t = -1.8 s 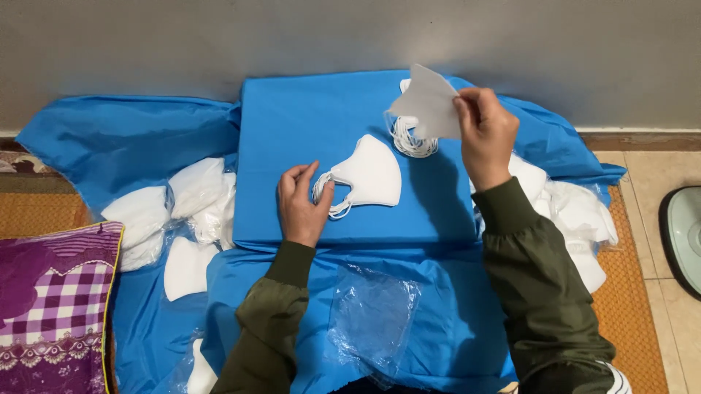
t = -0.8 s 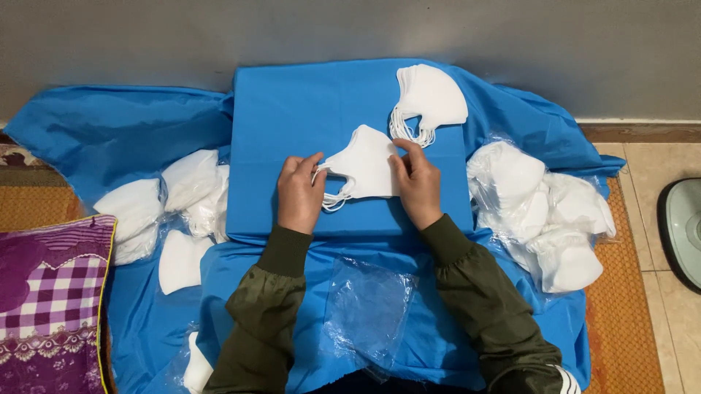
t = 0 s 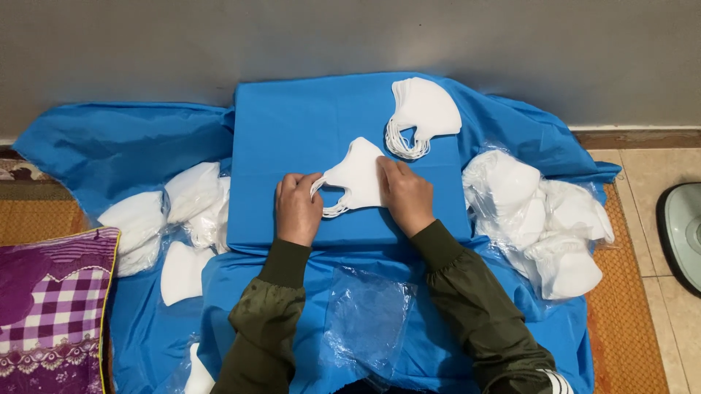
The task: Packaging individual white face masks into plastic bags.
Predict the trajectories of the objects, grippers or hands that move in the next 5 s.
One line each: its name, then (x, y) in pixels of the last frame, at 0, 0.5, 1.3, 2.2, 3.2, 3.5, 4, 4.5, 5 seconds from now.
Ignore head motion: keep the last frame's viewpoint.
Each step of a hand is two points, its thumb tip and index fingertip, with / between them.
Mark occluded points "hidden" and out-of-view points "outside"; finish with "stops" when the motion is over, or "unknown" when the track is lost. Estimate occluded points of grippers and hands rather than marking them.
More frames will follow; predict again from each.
white face mask: (428, 107) (428, 107) (421, 104) (414, 112) (362, 174) (359, 177) (365, 177) stops
left hand: (314, 197)/(319, 178) (322, 187)/(316, 169) (322, 189)/(314, 172) (327, 182)/(309, 159) (318, 192)/(317, 174) (316, 198)/(316, 174) (324, 187)/(313, 170) stops
right hand: (385, 170)/(380, 158) (436, 127)/(442, 107) (434, 119)/(451, 95) (440, 122)/(442, 114) (387, 180)/(387, 155) (384, 184)/(380, 165) (430, 138)/(431, 122) (434, 121)/(458, 93) (434, 121)/(452, 100)

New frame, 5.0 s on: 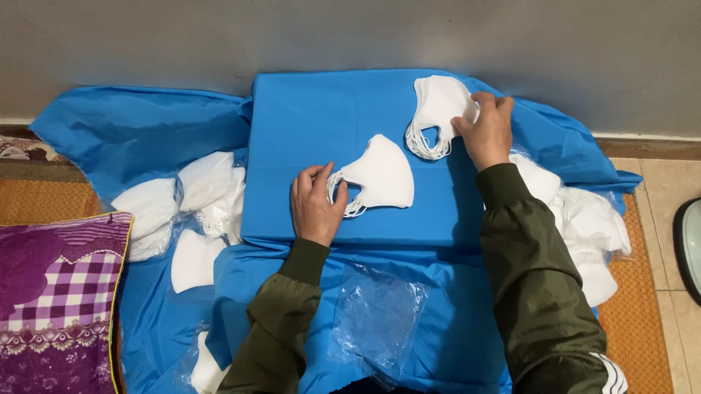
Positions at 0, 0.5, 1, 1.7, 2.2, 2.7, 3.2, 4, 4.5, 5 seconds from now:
white face mask: (445, 103) (446, 103) (395, 154) (382, 171) stops
left hand: (341, 184)/(333, 165) (345, 184)/(331, 160) (347, 183)/(335, 148) (335, 186)/(334, 167) (333, 190)/(336, 167) (341, 184)/(330, 163) stops
right hand: (457, 120)/(477, 100) (473, 112)/(475, 105) (426, 167)/(431, 143) (406, 178)/(405, 156) (403, 182)/(398, 166) (444, 142)/(448, 122) (455, 112)/(477, 88) (455, 115)/(473, 89) (455, 116)/(473, 98) (468, 109)/(467, 105)

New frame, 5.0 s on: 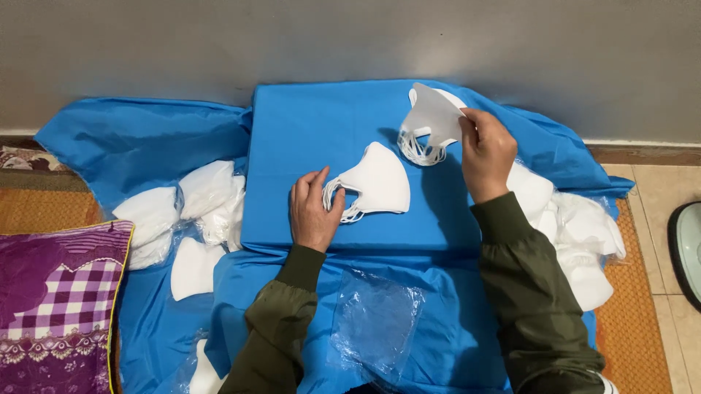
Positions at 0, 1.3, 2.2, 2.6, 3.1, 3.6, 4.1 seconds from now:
white face mask: (435, 114) (388, 172) (376, 177) stops
right hand: (464, 118)/(462, 114) (414, 176)/(421, 152) (400, 187)/(397, 171) (400, 186)/(397, 172) (400, 185)/(396, 172) (426, 163)/(426, 148) (456, 127)/(484, 97)

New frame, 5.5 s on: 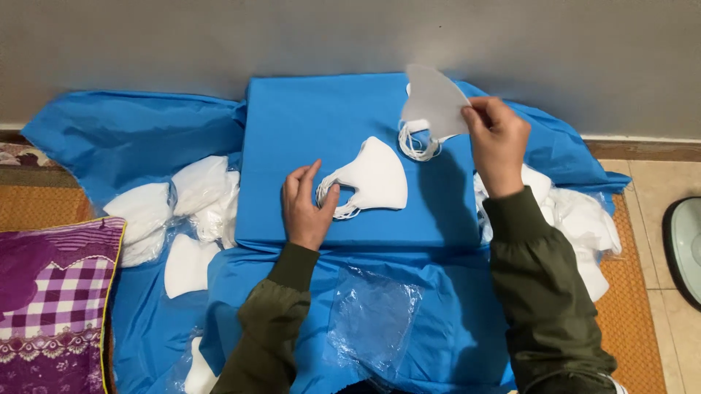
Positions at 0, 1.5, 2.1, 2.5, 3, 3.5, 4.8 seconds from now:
white face mask: (435, 103) (373, 173) (380, 175) (380, 175) (380, 175) (380, 175) hidden
white face mask: hidden (439, 109) (439, 109) (437, 107) (438, 106) (438, 105) (393, 169)
left hand: (334, 186)/(320, 162) (331, 188)/(332, 168) (336, 183)/(327, 163) (335, 183)/(327, 165) (335, 183)/(328, 165) (334, 183)/(328, 165) (365, 200)/(342, 152)
right hand: (465, 110)/(467, 105) (401, 189)/(397, 171) (455, 120)/(471, 88) (452, 118)/(469, 89) (453, 119)/(468, 91) (454, 118)/(466, 90) (426, 168)/(420, 161)

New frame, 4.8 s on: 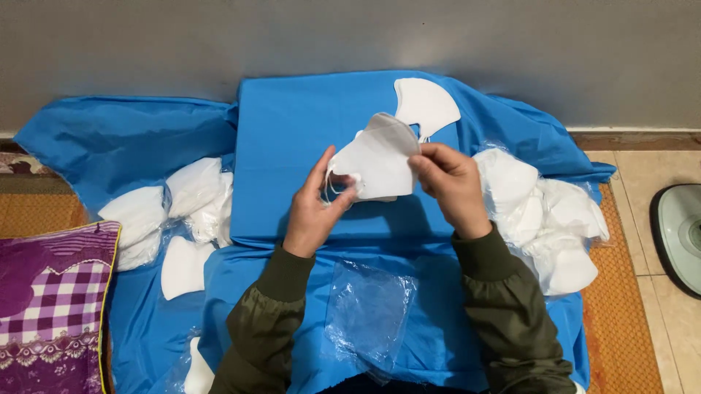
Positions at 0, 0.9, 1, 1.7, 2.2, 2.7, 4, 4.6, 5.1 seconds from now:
white face mask: (380, 159) (363, 166) (364, 166) (366, 167) (366, 167) (366, 167) (366, 167) hidden hidden
white face mask: (427, 104) (427, 104) (427, 104) (427, 104) (427, 104) (420, 98) (419, 96) (378, 146) (366, 165)
left hand: (355, 191)/(331, 144) (317, 180)/(314, 157) (318, 182)/(314, 159) (327, 181)/(316, 161) (325, 177)/(314, 158) (323, 175)/(314, 157) (323, 177)/(312, 157) (332, 175)/(322, 143) (320, 177)/(317, 159)
right hand: (413, 157)/(407, 150) (391, 168)/(387, 147) (390, 169)/(385, 149) (398, 168)/(394, 152) (441, 111)/(456, 84) (435, 109)/(453, 80) (447, 88)/(447, 88) (411, 150)/(415, 125) (393, 166)/(390, 144)

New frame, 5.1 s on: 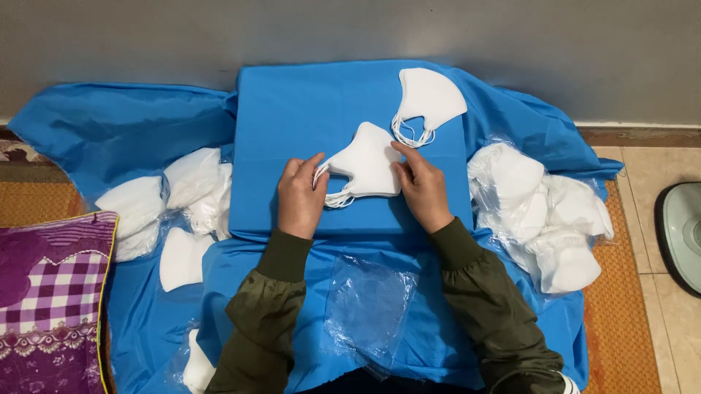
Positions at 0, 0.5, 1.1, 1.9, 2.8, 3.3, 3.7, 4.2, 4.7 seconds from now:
white face mask: (433, 96) (433, 96) (433, 96) (425, 97) (427, 97) (413, 120) (380, 153) (372, 157) (368, 163)
left hand: (322, 174)/(319, 155) (327, 183)/(322, 160) (330, 176)/(320, 158) (330, 174)/(320, 160) (329, 173)/(319, 159) (331, 174)/(315, 149) (350, 177)/(335, 141) (325, 172)/(324, 153) (325, 179)/(322, 160)
right hand: (397, 163)/(394, 140) (392, 169)/(386, 150) (417, 148)/(414, 132) (443, 108)/(459, 89) (456, 96)/(457, 92) (445, 123)/(445, 118) (414, 152)/(411, 144) (401, 161)/(403, 138) (398, 170)/(396, 146)

